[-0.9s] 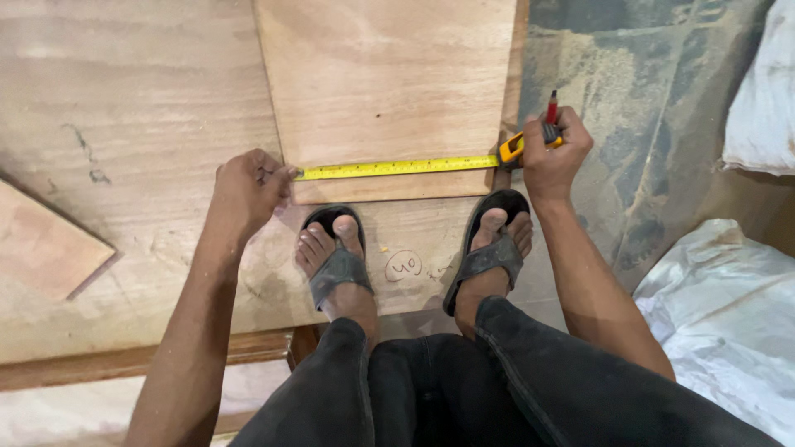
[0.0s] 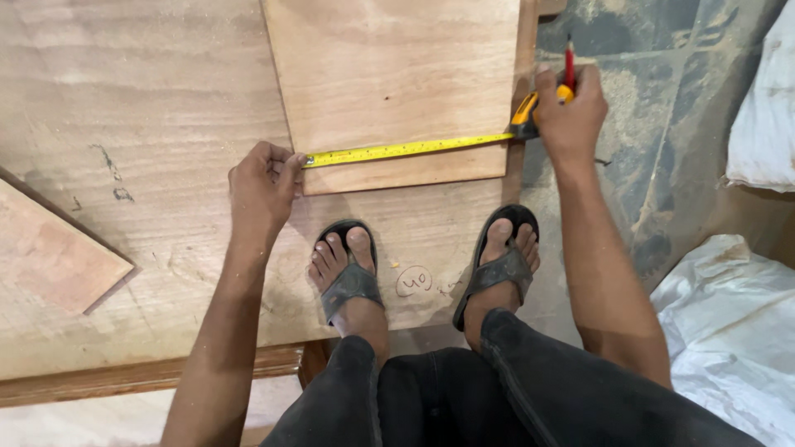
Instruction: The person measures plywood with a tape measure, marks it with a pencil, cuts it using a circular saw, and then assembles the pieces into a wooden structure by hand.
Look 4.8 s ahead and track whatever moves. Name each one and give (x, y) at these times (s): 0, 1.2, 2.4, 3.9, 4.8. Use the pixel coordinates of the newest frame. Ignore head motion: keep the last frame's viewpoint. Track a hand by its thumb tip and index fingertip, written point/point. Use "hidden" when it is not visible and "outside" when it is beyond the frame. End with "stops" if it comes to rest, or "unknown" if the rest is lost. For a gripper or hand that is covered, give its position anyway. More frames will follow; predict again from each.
yellow and black tape measure: (537, 109) (530, 103) (518, 100) stops
red pencil: (569, 65) (469, 120) (452, 155) stops
left hand: (300, 154)/(294, 163) (299, 152)/(290, 146) stops
right hand: (543, 70)/(560, 85) (414, 130)/(414, 127) (407, 143)/(406, 137) stops

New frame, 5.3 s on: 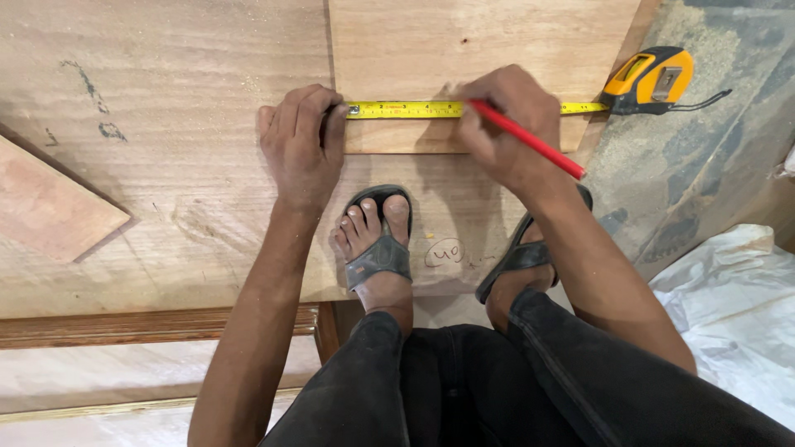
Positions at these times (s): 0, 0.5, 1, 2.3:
yellow and black tape measure: (650, 81) (667, 79) (643, 74) hidden
red pencil: (527, 138) (624, 129) (671, 106) hidden
left hand: (347, 102)/(336, 100) (346, 102)/(336, 99) (349, 118)/(338, 94) unknown
right hand: (478, 101)/(475, 93) (596, 59)/(591, 47) (620, 122)/(648, 43) unknown

